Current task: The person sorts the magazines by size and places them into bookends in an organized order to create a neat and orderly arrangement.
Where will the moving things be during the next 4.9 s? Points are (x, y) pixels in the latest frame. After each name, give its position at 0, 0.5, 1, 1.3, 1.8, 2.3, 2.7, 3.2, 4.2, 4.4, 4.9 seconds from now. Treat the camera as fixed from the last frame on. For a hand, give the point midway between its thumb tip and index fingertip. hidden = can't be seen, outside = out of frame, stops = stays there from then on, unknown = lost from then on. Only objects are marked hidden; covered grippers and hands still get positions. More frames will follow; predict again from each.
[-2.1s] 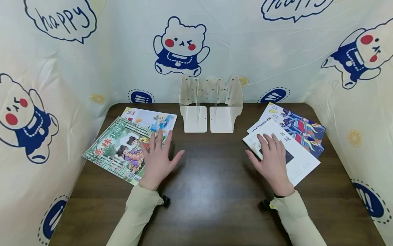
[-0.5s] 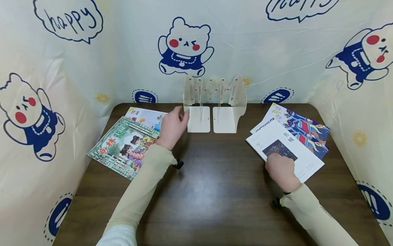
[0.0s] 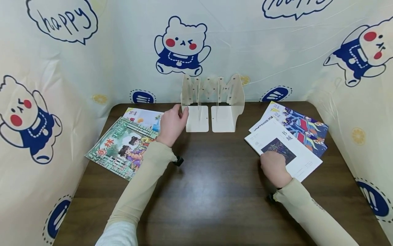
white book with dark cover picture: (283, 151) (283, 151) (284, 151) (284, 151) (285, 150) (287, 149) (289, 148) (294, 145) (284, 129) (283, 129) (276, 134)
right hand: (262, 163) (262, 162) (262, 159) (260, 160) (260, 158) (264, 153) (267, 153) (275, 149) (290, 136) (290, 138) (286, 143)

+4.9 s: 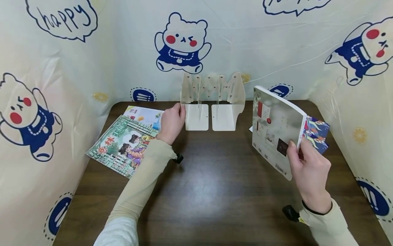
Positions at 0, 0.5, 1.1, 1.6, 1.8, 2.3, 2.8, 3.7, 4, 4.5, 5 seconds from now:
white book with dark cover picture: (276, 132) (261, 129) (242, 109) (236, 98) (232, 96) (231, 94) (223, 93) stops
right hand: (286, 141) (274, 139) (250, 119) (239, 108) (235, 106) (232, 104) (221, 110) (220, 112) (222, 112) (222, 117) (224, 116)

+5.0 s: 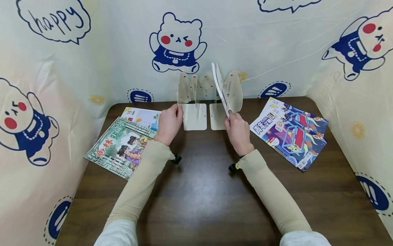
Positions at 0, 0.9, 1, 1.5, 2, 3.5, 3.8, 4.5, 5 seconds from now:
right hand: (222, 115) (219, 118) (220, 119) (226, 127) (232, 134) (268, 138) (271, 139) (270, 142) (270, 146)

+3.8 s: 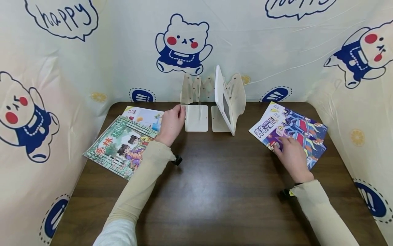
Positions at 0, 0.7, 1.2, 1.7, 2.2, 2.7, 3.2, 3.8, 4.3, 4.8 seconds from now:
purple illustrated magazine: (288, 140) (288, 140) (289, 140) (289, 141) (290, 140) (291, 141) (294, 139) (286, 133) (284, 126) (281, 129)
right hand: (272, 143) (271, 146) (271, 150) (269, 152) (270, 146) (269, 145) (274, 144) (280, 140) (289, 134) (291, 136)

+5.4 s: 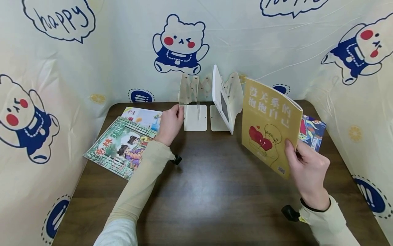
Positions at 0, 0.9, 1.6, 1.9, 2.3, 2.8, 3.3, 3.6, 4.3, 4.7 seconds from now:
purple illustrated magazine: (270, 128) (226, 129) (209, 118) (207, 110) (205, 105) (203, 97) (202, 96) (201, 99) (201, 94) (206, 92)
right hand: (282, 142) (237, 142) (217, 125) (214, 123) (208, 120) (204, 112) (200, 107) (197, 111) (203, 111) (204, 114)

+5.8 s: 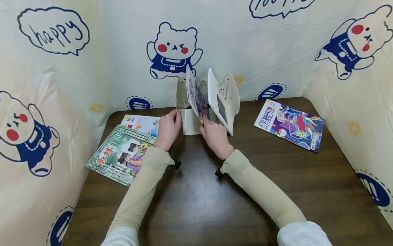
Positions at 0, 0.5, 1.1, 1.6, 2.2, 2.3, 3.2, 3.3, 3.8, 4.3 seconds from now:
right hand: (196, 120) (196, 125) (201, 128) (218, 134) (252, 136) (258, 136) (282, 138) stops

